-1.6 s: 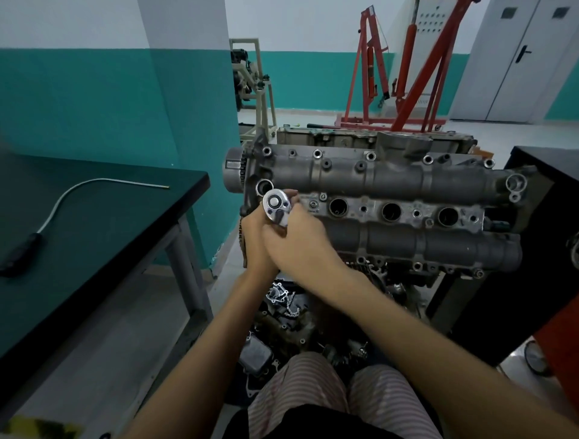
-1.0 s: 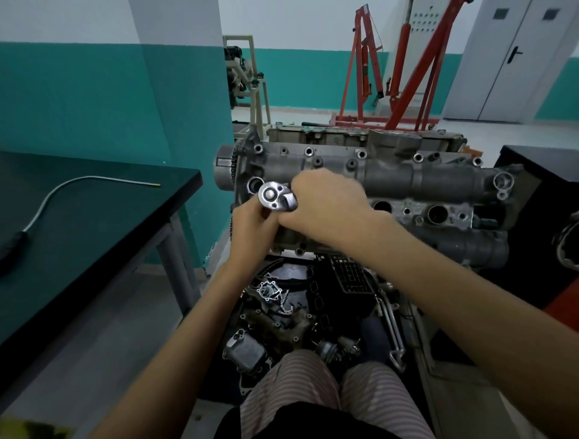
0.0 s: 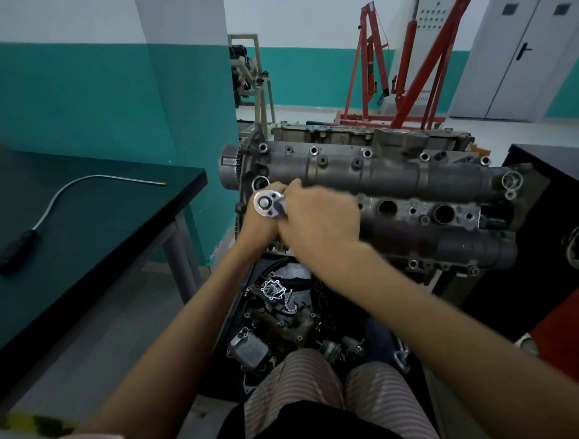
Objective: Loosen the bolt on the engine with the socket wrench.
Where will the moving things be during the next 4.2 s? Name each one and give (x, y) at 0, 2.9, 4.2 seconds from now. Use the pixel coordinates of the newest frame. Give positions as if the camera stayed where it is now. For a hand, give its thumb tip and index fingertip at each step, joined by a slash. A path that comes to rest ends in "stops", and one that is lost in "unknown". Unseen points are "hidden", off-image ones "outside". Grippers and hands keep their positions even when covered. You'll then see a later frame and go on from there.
ratchet wrench with red and black handle: (273, 205) (285, 200) (297, 245)
left hand: (288, 202)/(288, 204) (309, 196)/(302, 195) (286, 204)/(291, 200)
right hand: (285, 209)/(287, 196) (289, 223)/(303, 227) (265, 239)/(289, 241)

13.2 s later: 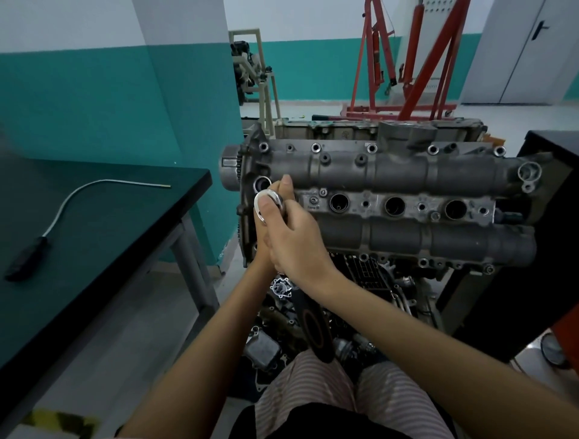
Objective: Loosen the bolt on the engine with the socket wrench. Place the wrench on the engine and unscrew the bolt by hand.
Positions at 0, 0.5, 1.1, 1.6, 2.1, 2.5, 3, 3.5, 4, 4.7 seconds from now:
ratchet wrench with red and black handle: (299, 294) (299, 296) (285, 105) (289, 131) (324, 142) stops
right hand: (262, 193)/(264, 204) (264, 190)/(265, 200) (270, 107)/(286, 112) (287, 131)/(290, 123) (302, 173)/(294, 167) (283, 207)/(279, 199) (278, 204)/(291, 196) (273, 204)/(291, 197) (275, 211)/(287, 196) (274, 209)/(286, 196)

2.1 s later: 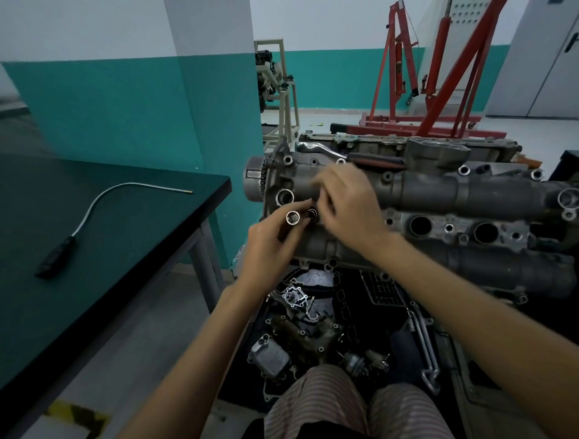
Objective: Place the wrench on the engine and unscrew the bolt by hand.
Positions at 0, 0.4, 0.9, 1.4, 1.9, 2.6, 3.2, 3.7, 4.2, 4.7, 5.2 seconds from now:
left hand: (305, 220)/(311, 202) (318, 213)/(298, 213) (320, 207)/(287, 220) (313, 201)/(292, 218) (309, 218)/(315, 216) (310, 213)/(310, 211) (319, 207)/(292, 217) (317, 200)/(289, 219) (314, 202)/(289, 226) (316, 202)/(292, 223) (315, 207)/(294, 221)
right hand: (327, 188)/(318, 182) (304, 221)/(301, 213) (299, 218)/(313, 210) (295, 217)/(313, 211) (296, 224)/(309, 210) (296, 223)/(309, 210) (297, 219)/(307, 212) (293, 219)/(313, 207) (301, 217)/(315, 209) (299, 220)/(313, 209) (300, 218)/(307, 207)

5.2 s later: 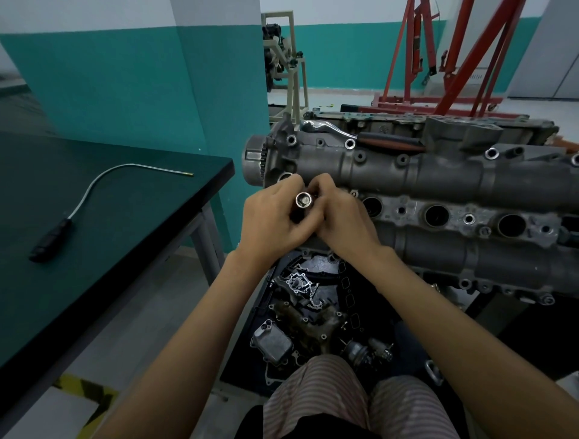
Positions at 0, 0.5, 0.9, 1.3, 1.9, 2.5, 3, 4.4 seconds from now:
right hand: (303, 204)/(311, 193) (300, 204)/(306, 173) (299, 203)/(308, 173) (303, 204)/(311, 182) (301, 203)/(307, 178) (305, 206)/(316, 192) (307, 203)/(313, 200) (309, 207)/(297, 189)

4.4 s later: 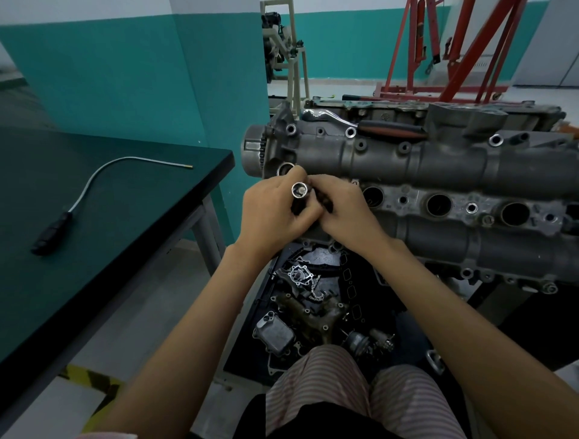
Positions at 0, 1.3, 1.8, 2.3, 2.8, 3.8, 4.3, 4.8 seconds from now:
left hand: (312, 188)/(301, 191) (313, 184)/(312, 173) (313, 183)/(305, 179) (295, 196)/(296, 148) (297, 204)/(316, 184) (290, 207)/(313, 189) unknown
right hand: (309, 198)/(297, 180) (314, 193)/(303, 176) (310, 196)/(303, 163) (312, 194)/(307, 160) (301, 129)/(301, 118) (297, 134)/(292, 127) unknown

